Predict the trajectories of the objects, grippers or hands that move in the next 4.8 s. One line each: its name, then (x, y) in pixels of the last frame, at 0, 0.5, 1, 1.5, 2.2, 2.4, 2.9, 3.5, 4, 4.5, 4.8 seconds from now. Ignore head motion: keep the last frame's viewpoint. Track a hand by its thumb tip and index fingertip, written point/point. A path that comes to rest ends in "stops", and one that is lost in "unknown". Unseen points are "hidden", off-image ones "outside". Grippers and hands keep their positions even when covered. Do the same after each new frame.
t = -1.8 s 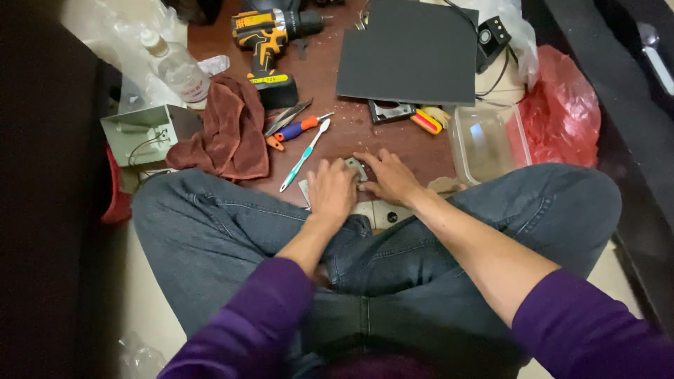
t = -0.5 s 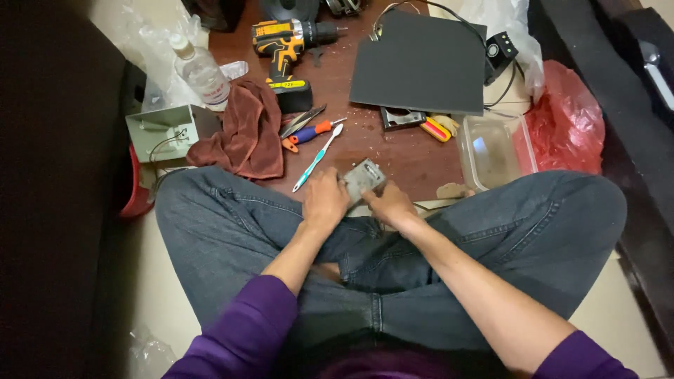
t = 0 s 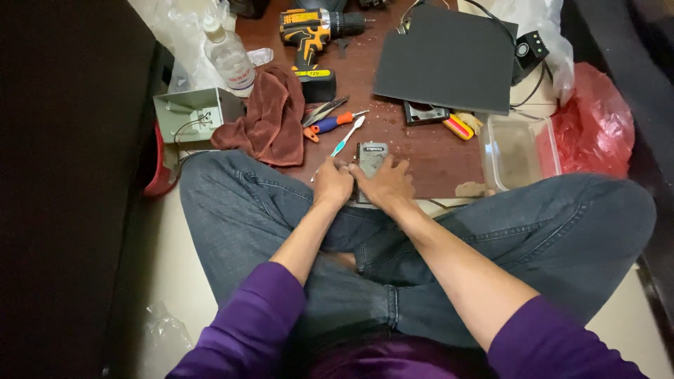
grey rectangular metal case: (371, 168) (371, 172) (391, 198) (388, 170) (389, 181) (395, 185) (380, 179) (377, 181) (375, 184) stops
small dark sandpaper piece: hidden (348, 169) (359, 180) (370, 169) (370, 168) (390, 182) (402, 191) (399, 189) (395, 186) (395, 195) (392, 196)
left hand: (343, 168)/(344, 167) (344, 166)/(335, 157) (358, 182)/(358, 177) (367, 168)/(365, 165) (372, 170)/(373, 166) (394, 181)/(395, 179) (401, 192)/(403, 192) (400, 188)/(398, 188) (393, 190)/(394, 184) (393, 195)/(394, 192) (391, 196)/(391, 195)
right hand: (353, 164)/(392, 158) (361, 195)/(390, 158) (394, 188)/(406, 183) (383, 181)/(388, 174) (421, 174)/(411, 172) (419, 178)/(414, 176) (418, 178)/(415, 176) (410, 178)/(405, 177) (413, 179)/(406, 178) (411, 179)/(403, 180) (408, 175)/(398, 176)

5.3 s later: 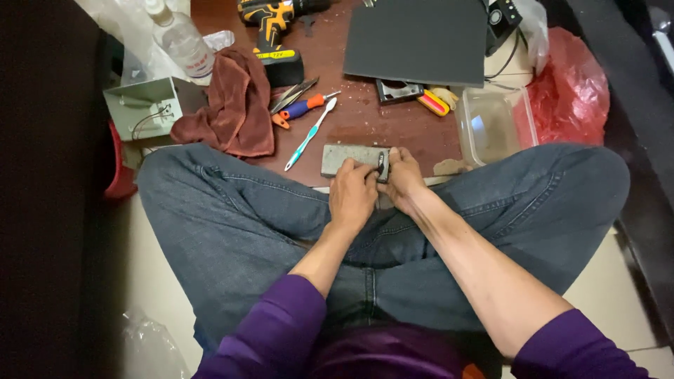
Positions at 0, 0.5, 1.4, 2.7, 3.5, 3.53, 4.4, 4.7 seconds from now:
grey rectangular metal case: (355, 161) (352, 167) (360, 179) (361, 182) (366, 181) (368, 181) (363, 181) (359, 178)
small dark sandpaper piece: (376, 171) (376, 156) (373, 167) (362, 167) hidden hidden hidden (352, 164)
left hand: (375, 174)/(376, 172) (373, 160)/(372, 158) (368, 166)/(368, 170) (354, 170)/(362, 165) (358, 171)/(367, 169) (359, 172)/(367, 169) (354, 173)/(361, 167) (348, 165)/(354, 161)
right hand: (396, 145)/(387, 148) (391, 152)/(382, 156) (381, 162)/(375, 165) (383, 162)/(383, 162) (383, 161)/(376, 162) (382, 161)/(376, 162) (381, 161)/(372, 163) (379, 159)/(380, 160)

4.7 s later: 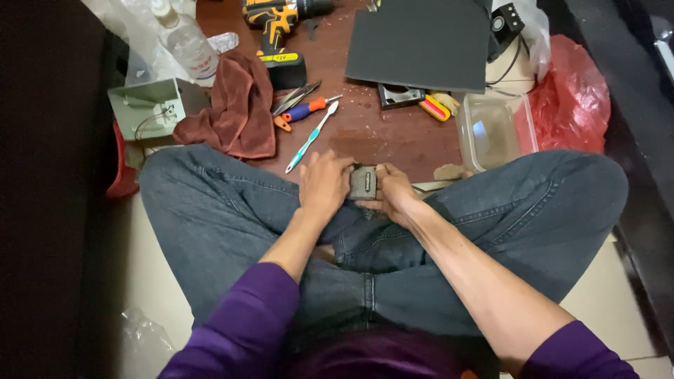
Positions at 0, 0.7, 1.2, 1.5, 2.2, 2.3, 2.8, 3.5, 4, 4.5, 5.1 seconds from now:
grey rectangular metal case: (359, 182) (346, 174) (345, 177) (342, 178) (344, 176) (342, 179) (344, 175) (344, 180) (345, 175) (347, 175) (343, 180)
small dark sandpaper piece: (353, 167) (366, 183) (367, 178) (363, 179) (366, 184) (363, 175) (365, 182) (364, 171) (367, 182) (367, 181) (365, 172)
left hand: (348, 169)/(354, 165) (365, 186)/(363, 187) (363, 181)/(360, 182) (359, 181)/(360, 185) (362, 183)/(360, 183) (360, 176)/(358, 175) (362, 185)/(362, 185) (362, 173)/(360, 170) (364, 184)/(363, 187) (366, 183)/(365, 182) (363, 178)/(361, 179)

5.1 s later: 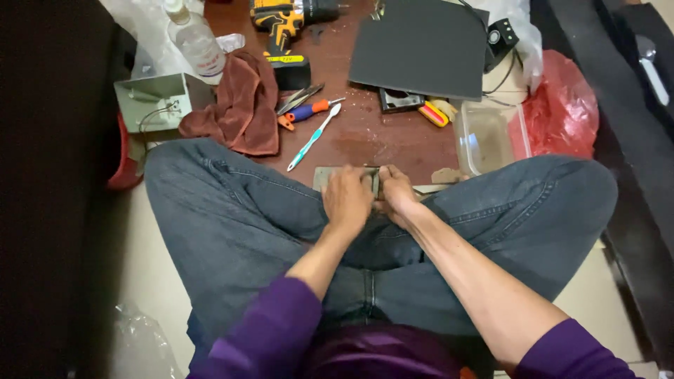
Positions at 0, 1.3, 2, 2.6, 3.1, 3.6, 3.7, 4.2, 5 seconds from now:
grey rectangular metal case: (347, 179) (354, 161) (352, 169) (354, 160) (370, 153) (380, 148) (380, 147) (377, 152) (383, 157)
right hand: (376, 163)/(383, 165) (396, 156)/(387, 155) (391, 157)/(393, 160) (383, 160)/(382, 167) (388, 166)/(397, 168) (390, 162)/(401, 169) (389, 161)/(404, 169) (380, 166)/(398, 169) (385, 169)/(406, 173)

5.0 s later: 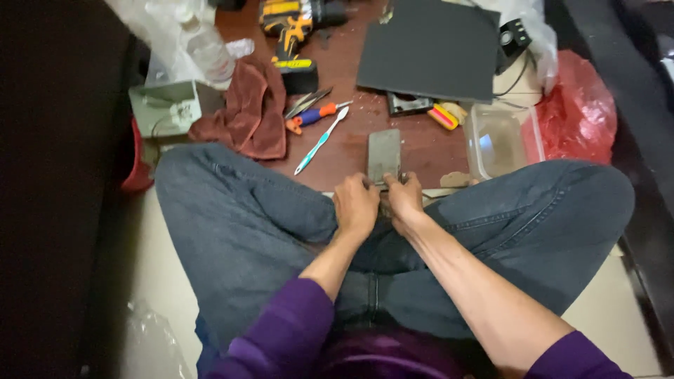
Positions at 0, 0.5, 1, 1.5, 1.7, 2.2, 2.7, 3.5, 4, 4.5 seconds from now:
grey rectangular metal case: (384, 159) (378, 161) (377, 159) (375, 160) (373, 161) (377, 158) (378, 158) (373, 160) (378, 154) (379, 142)
small dark sandpaper piece: (370, 183) (363, 183) (360, 179) (360, 179) (357, 177) (360, 179) (369, 185) (362, 178) (327, 159) (316, 161)
left hand: (368, 188)/(368, 187) (363, 188)/(364, 189) (358, 180)/(362, 181) (359, 181)/(361, 178) (356, 179)/(356, 176) (359, 182)/(364, 183) (369, 188)/(371, 187) (362, 181)/(364, 179) (336, 160)/(334, 159) (279, 146)/(272, 132)
right hand: (387, 171)/(409, 175) (382, 174)/(401, 177) (381, 174)/(400, 175) (381, 175)/(399, 177) (379, 176)/(397, 179) (383, 171)/(401, 175) (382, 174)/(400, 176) (378, 173)/(400, 173) (389, 161)/(395, 164) (391, 161)/(411, 139)

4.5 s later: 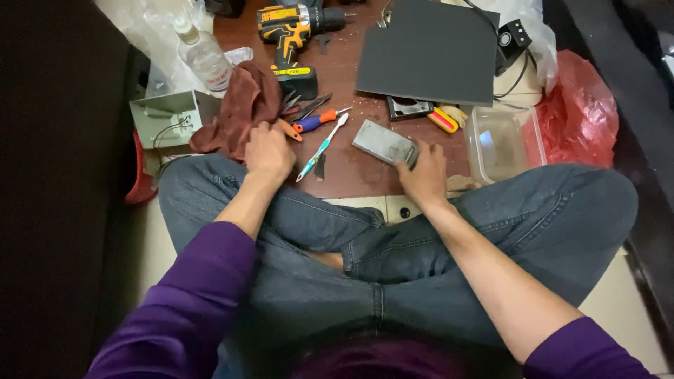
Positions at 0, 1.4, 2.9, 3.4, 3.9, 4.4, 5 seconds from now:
grey rectangular metal case: (384, 144) (383, 147) (382, 144) (381, 146) (379, 171) stops
blue and orange screwdriver: (318, 120) (329, 130) stops
thin metal tool: hidden hidden (394, 173) (386, 173) (371, 171) (378, 170) (378, 170)
left hand: (285, 148)/(277, 134) (296, 152)/(289, 141) (382, 201)/(389, 186) (372, 190)/(375, 187) (350, 192)/(360, 182) (360, 196)/(368, 180) (360, 202)/(368, 183)
right hand: (396, 163)/(416, 141) (394, 175)/(406, 154) (400, 172)/(416, 143) (402, 173)/(413, 142) (395, 167)/(415, 143) (388, 179)/(404, 150) (388, 181)/(404, 149)

